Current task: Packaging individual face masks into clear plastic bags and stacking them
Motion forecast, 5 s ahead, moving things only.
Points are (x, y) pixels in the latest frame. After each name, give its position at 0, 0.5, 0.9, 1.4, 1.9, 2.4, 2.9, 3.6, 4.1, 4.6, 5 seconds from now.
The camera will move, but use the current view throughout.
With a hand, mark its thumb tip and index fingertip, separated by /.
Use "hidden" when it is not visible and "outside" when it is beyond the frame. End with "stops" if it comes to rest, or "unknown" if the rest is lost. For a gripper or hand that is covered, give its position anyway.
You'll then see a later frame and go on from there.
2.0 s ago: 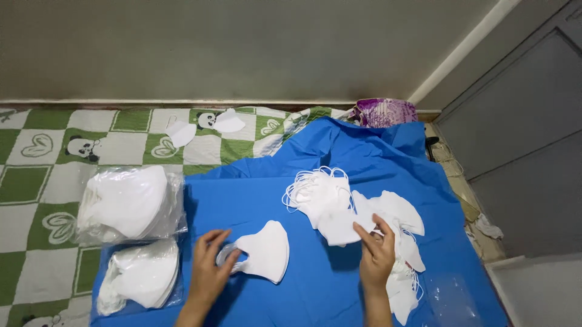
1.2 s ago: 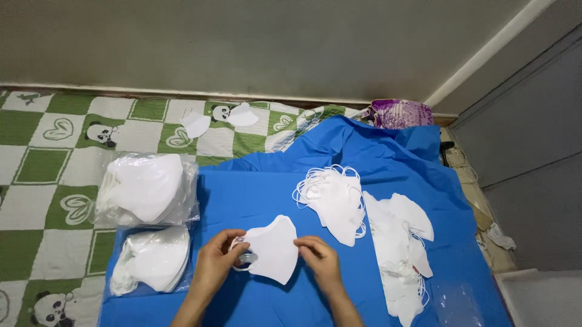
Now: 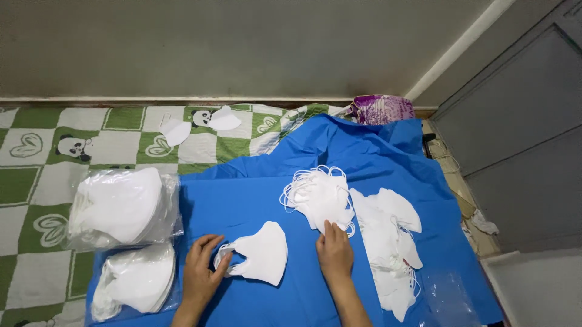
white face mask: (329, 207) (329, 242) (277, 264) (260, 255) (262, 261) (262, 261) (262, 261) (262, 261) hidden hidden hidden
white face mask: hidden hidden (324, 200) (324, 200) (324, 200) (324, 200) (327, 205) (285, 248) (261, 255) stops
left hand: (228, 254)/(223, 237) (239, 258)/(229, 233) (253, 265)/(255, 253) (229, 254)/(228, 237) (228, 256)/(224, 236) (229, 255)/(224, 238) (228, 256)/(224, 238) (253, 250)/(254, 238) (236, 256)/(227, 234) (221, 260)/(225, 238) (228, 256)/(220, 235)
right hand: (325, 234)/(327, 220) (343, 250)/(339, 244) (308, 262)/(296, 258) (277, 252)/(276, 238) (323, 227)/(330, 215) (329, 217)/(348, 205) (347, 214)/(348, 212) (310, 242)/(310, 237) (284, 254)/(276, 240) (282, 253)/(280, 238) (337, 207)/(353, 200)

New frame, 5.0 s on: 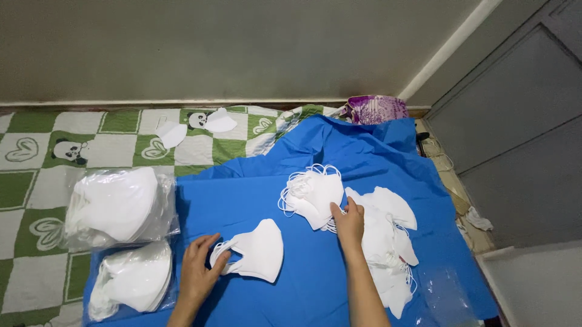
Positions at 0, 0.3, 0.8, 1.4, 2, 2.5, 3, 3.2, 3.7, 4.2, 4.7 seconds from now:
white face mask: (322, 195) (323, 193) (308, 220) (259, 250) (259, 250) (259, 250) (259, 250) (259, 250) hidden hidden hidden
white face mask: hidden hidden hidden (322, 194) (322, 194) (322, 194) (320, 194) (310, 213) (263, 251) (258, 250) (258, 250)
left hand: (226, 254)/(219, 233) (228, 253)/(221, 234) (263, 246)/(245, 205) (224, 248)/(226, 243) (226, 253)/(216, 231) (221, 252)/(217, 236) (220, 250)/(215, 234) (243, 251)/(226, 217) (220, 250)/(225, 246) (222, 252)/(222, 242) (216, 251)/(212, 237)
right hand: (333, 204)/(349, 198) (331, 204)/(342, 198) (328, 230)/(328, 226) (279, 254)/(279, 235) (325, 222)/(327, 213) (328, 203)/(340, 195) (335, 202)/(335, 199) (329, 226)/(327, 222) (284, 253)/(288, 231) (277, 254)/(274, 239) (333, 202)/(346, 198)

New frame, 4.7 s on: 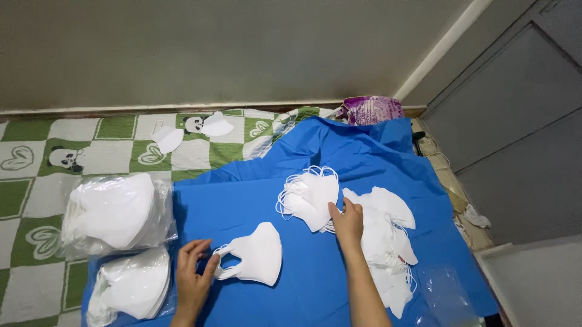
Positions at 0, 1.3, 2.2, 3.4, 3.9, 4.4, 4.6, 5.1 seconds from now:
white face mask: (319, 196) (327, 203) (255, 256) (257, 265) (257, 265) hidden hidden hidden
white face mask: hidden hidden (320, 200) (326, 197) (286, 247) (257, 256) stops
left hand: (215, 256)/(211, 241) (217, 256)/(210, 237) (225, 256)/(225, 243) (218, 258)/(214, 243) (273, 261)/(263, 218) (226, 257)/(226, 246) (225, 259)/(223, 242) (210, 258)/(207, 242)
right hand: (331, 204)/(345, 199) (343, 214)/(344, 213) (279, 261)/(276, 241) (338, 202)/(348, 188) (315, 241)/(312, 236) (277, 259)/(277, 240) (275, 257)/(275, 240) (323, 222)/(329, 210)

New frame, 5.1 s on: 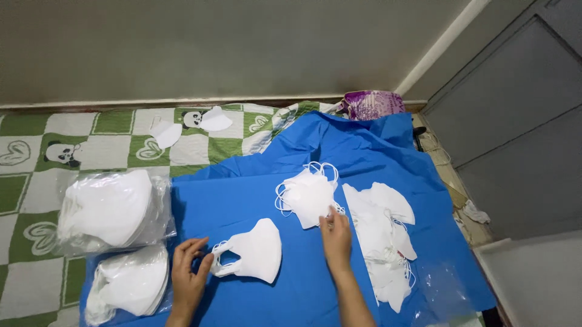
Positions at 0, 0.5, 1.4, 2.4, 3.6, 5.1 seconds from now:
stack of white face masks: (256, 252) (256, 252) (256, 252) (256, 252) (261, 259) (266, 270)
white face mask: (310, 197) (310, 197) (323, 211) (276, 250) (263, 255) hidden
left hand: (209, 255)/(207, 239) (214, 254)/(211, 240) (217, 253)/(212, 238) (238, 248)/(242, 238) (267, 255)/(253, 233) (272, 281)/(261, 259)
right hand: (323, 218)/(329, 206) (321, 212)/(335, 196) (344, 212)/(345, 204) (300, 238)/(300, 235) (268, 266)/(288, 236) (283, 290)/(299, 239)

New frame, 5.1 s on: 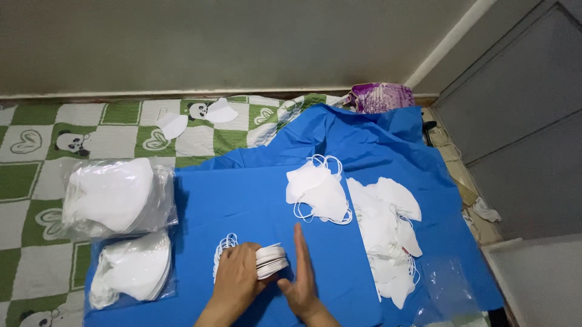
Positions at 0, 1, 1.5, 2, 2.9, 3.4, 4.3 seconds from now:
stack of white face masks: (264, 261) (269, 272) (265, 273) (264, 267) (265, 275) (265, 268) (264, 268)
left hand: (272, 272)/(261, 250) (251, 279)/(250, 270) (250, 293)/(252, 240) (261, 288)/(259, 247) (257, 289)/(251, 274) (246, 265)/(244, 242) (242, 273)/(247, 252)
right hand: (281, 281)/(299, 231) (286, 253)/(283, 249) (279, 256)/(277, 252) (275, 273)/(276, 250) (279, 269)/(279, 262) (273, 262)/(290, 248) (278, 267)/(290, 244)

